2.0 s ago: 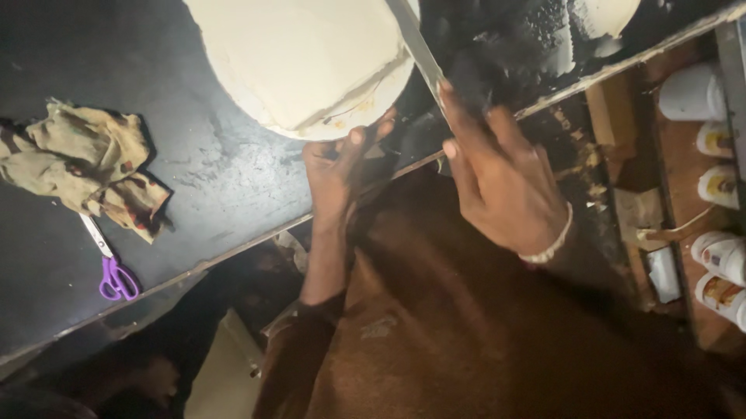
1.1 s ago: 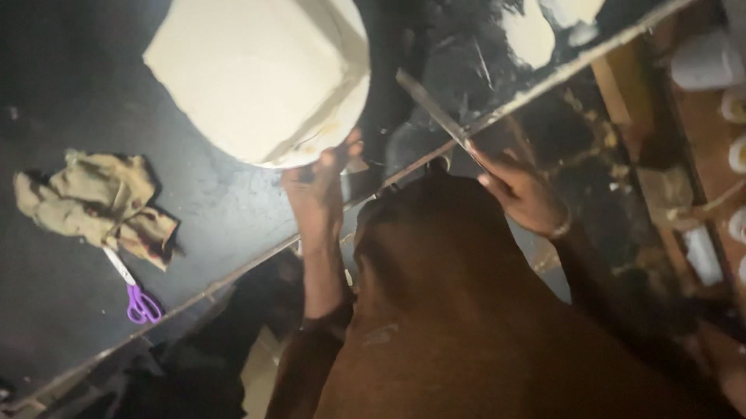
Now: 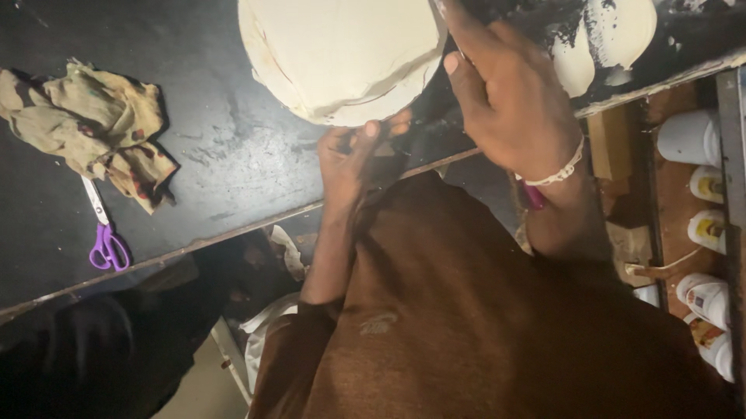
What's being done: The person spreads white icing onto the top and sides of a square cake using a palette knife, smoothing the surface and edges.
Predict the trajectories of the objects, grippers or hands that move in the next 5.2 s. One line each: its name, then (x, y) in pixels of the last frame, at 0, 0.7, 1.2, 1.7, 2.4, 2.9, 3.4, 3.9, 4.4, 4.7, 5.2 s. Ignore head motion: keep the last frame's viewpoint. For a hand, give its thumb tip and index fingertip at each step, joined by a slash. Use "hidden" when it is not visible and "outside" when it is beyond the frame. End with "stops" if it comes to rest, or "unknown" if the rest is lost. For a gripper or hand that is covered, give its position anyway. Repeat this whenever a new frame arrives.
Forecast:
square white iced cake on round turntable: (340, 35) (325, 38) (342, 33) (371, 52) (376, 60) (368, 56) (356, 33) (348, 29) (376, 41) (382, 40) (384, 46)
palette knife with purple handle: (449, 23) (531, 92) (496, 128) (561, 64) (494, 61) (518, 60) (505, 129) (524, 100) (621, 99) (555, 114) (571, 49)
left hand: (376, 121)/(388, 108) (373, 120)/(377, 101) (370, 136)/(366, 105) (345, 136)/(342, 110) (339, 134)/(336, 112) (336, 130)/(334, 103) (332, 124)/(325, 101) (329, 126)/(322, 108) (344, 121)/(342, 105) (372, 132)/(366, 116) (420, 140)/(419, 116)
right hand: (454, 59)/outside (534, 180)/(542, 133) (523, 198)/(525, 158) (558, 110)/(564, 44) (491, 99)/(497, 37) (514, 126)/(525, 68) (536, 191)/(530, 158) (539, 161)/(552, 115) (583, 161)/(597, 151) (555, 184)/(565, 145) (577, 94)/(580, 38)

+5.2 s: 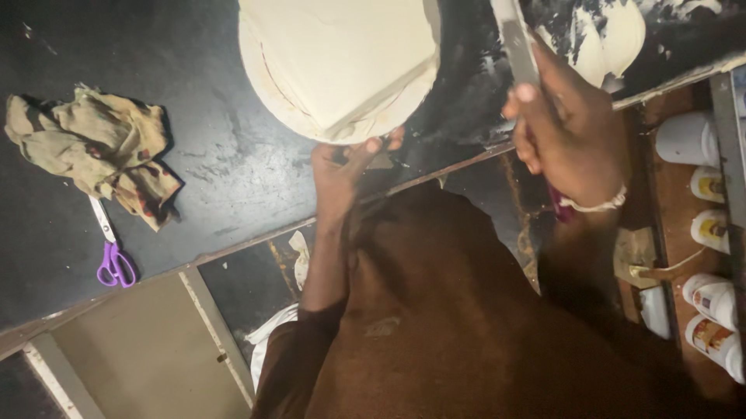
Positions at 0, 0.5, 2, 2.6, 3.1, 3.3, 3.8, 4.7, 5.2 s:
square white iced cake on round turntable: (339, 49) (335, 65) (313, 60) (322, 37) (316, 41) (309, 37) (341, 48) stops
palette knife with purple handle: (516, 44) (455, 53) (554, 84) (575, 120) (483, 111) (487, 137) (527, 103) (488, 51) (445, 53)
left hand: (381, 140)/(380, 116) (380, 141)/(380, 119) (365, 136)/(360, 113) (362, 138)/(355, 115) (360, 140)/(350, 117) (356, 140)/(350, 119) (399, 138)/(392, 112) (354, 146)/(349, 136) (360, 148)/(351, 142)
right hand: (524, 88)/(525, 34) (457, 76)/(446, 20) (561, 144)/(566, 99) (577, 163)/(575, 143) (511, 164)/(512, 129) (518, 181)/(520, 152) (526, 173)/(532, 144) (490, 92)/(494, 29) (453, 97)/(452, 38)

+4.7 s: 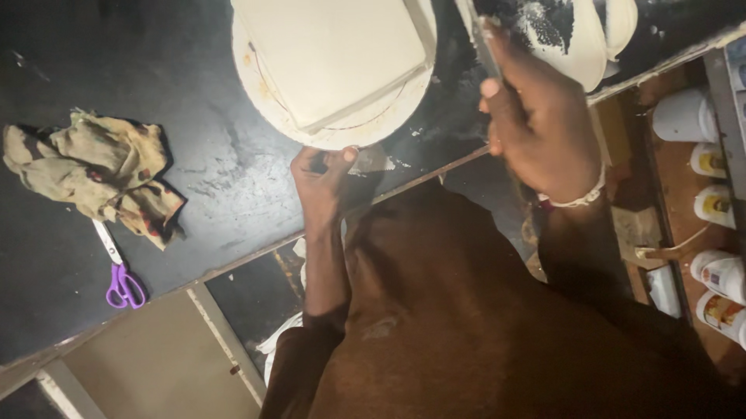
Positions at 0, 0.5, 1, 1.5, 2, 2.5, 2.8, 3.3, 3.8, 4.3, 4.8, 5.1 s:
square white iced cake on round turntable: (333, 52) (335, 57) (332, 61) (330, 64) (368, 68) (367, 77) (366, 60) (362, 51) (344, 46) (325, 41) (332, 33) (328, 33)
palette knife with purple handle: (481, 47) (440, 52) (434, 60) (520, 98) (567, 99) (553, 79) (524, 86) (495, 84) (479, 100) (554, 102) (566, 94) (475, 76)
left hand: (355, 150)/(349, 140) (360, 151)/(351, 146) (359, 148)/(350, 145) (358, 150)/(347, 137) (365, 147)/(361, 127) (336, 148)/(340, 128) (341, 141)/(345, 128) (343, 135)/(346, 122) (352, 130)/(346, 109) (363, 127)/(353, 104) (362, 123)/(359, 111) (354, 126)/(361, 112)
right hand: (486, 87)/(486, 25) (450, 94)/(445, 36) (458, 129)/(451, 71) (527, 146)/(541, 141) (576, 167)/(567, 138) (564, 125)/(561, 80) (538, 127)/(535, 78) (514, 136)/(509, 88) (516, 162)/(506, 115) (567, 178)/(568, 147) (576, 157)/(567, 120) (497, 126)/(494, 81)

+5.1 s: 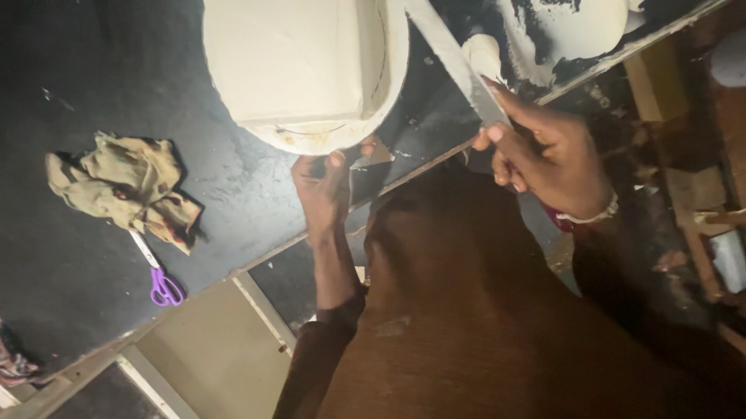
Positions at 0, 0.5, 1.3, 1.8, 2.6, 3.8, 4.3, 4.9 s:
square white iced cake on round turntable: (301, 56) (285, 62) (288, 55) (285, 59) (282, 60) (276, 62) (281, 62) (274, 67)
palette knife with purple handle: (469, 79) (420, 123) (495, 141) (445, 70) (423, 95) (466, 94) (427, 96) (458, 179)
left hand: (340, 152)/(350, 129) (347, 144)/(347, 113) (302, 161)/(299, 137) (318, 154)/(327, 131) (332, 153)/(315, 120) (306, 151)/(306, 137) (331, 151)/(319, 126) (359, 147)/(349, 123)
right hand: (498, 133)/(490, 83) (464, 196)/(451, 147) (547, 194)/(537, 166) (471, 122)/(462, 74) (465, 167)/(453, 121) (493, 154)/(484, 111) (456, 158)/(446, 115) (525, 253)/(510, 225)

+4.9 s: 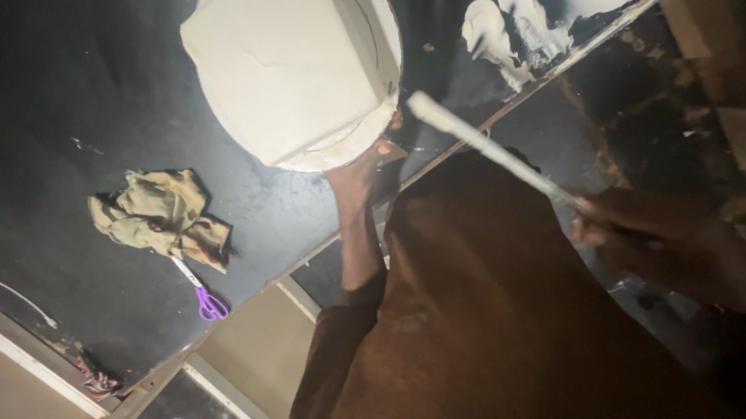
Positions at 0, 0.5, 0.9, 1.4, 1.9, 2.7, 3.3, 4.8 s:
square white iced cake on round turntable: (294, 72) (307, 66) (297, 70) (304, 59) (277, 70) (273, 70) (288, 75) (322, 72)
palette knife with purple handle: (501, 156) (556, 105) (516, 40) (508, 38) (587, 33) (526, 83) (498, 81) (654, 76)
left hand: (391, 139)/(377, 116) (372, 148)/(356, 124) (312, 161)/(310, 141) (359, 139)/(344, 124) (352, 152)/(319, 128) (333, 163)/(316, 132) (344, 157)/(333, 134) (344, 151)/(340, 114)
right hand: (590, 225)/(568, 197) (601, 169)/(591, 148) (547, 84)/(538, 22) (539, 83)/(536, 32) (597, 75)/(613, 22) (567, 129)/(561, 96) (547, 129)/(532, 104) (680, 127)/(670, 113)

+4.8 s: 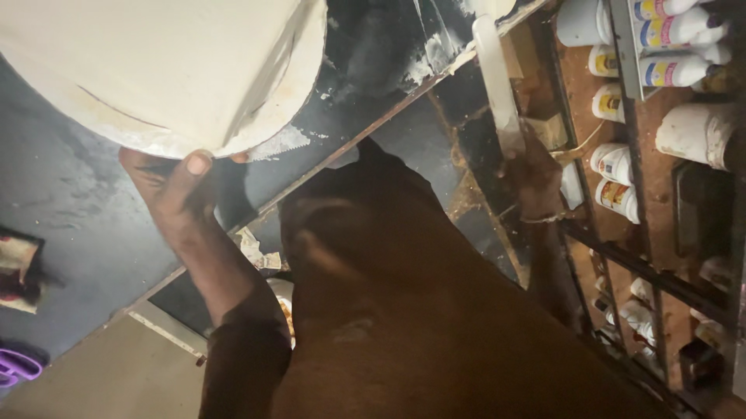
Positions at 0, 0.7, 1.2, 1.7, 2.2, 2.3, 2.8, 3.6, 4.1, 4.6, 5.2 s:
square white iced cake on round turntable: (163, 41) (157, 46) (126, 31) (143, 45) (116, 44) (118, 30) (81, 43) (87, 45) (90, 45) (103, 54) (90, 52)
palette knife with purple handle: (501, 99) (387, 106) (365, 82) (433, 36) (480, 55) (505, 27) (366, 18) (345, 42) (347, 162) (393, 139) outside
left hand: (202, 151)/(195, 102) (195, 156)/(182, 115) (179, 161)/(169, 118) (179, 164)/(169, 133) (194, 170)/(182, 145) (191, 166)/(174, 136) (81, 179)/(83, 128) (125, 171)/(116, 130) (145, 170)/(122, 132) (209, 181)/(197, 137) (167, 173)/(177, 146)
right hand: (520, 144)/(512, 131) (438, 144)/(438, 113) (407, 115)/(393, 89) (444, 110)/(446, 80) (472, 147)/(466, 114) (475, 114)/(471, 83) (387, 62)/outside (380, 86)/(361, 17) (411, 180)/(392, 142) (436, 169)/(429, 151) (404, 58)/outside

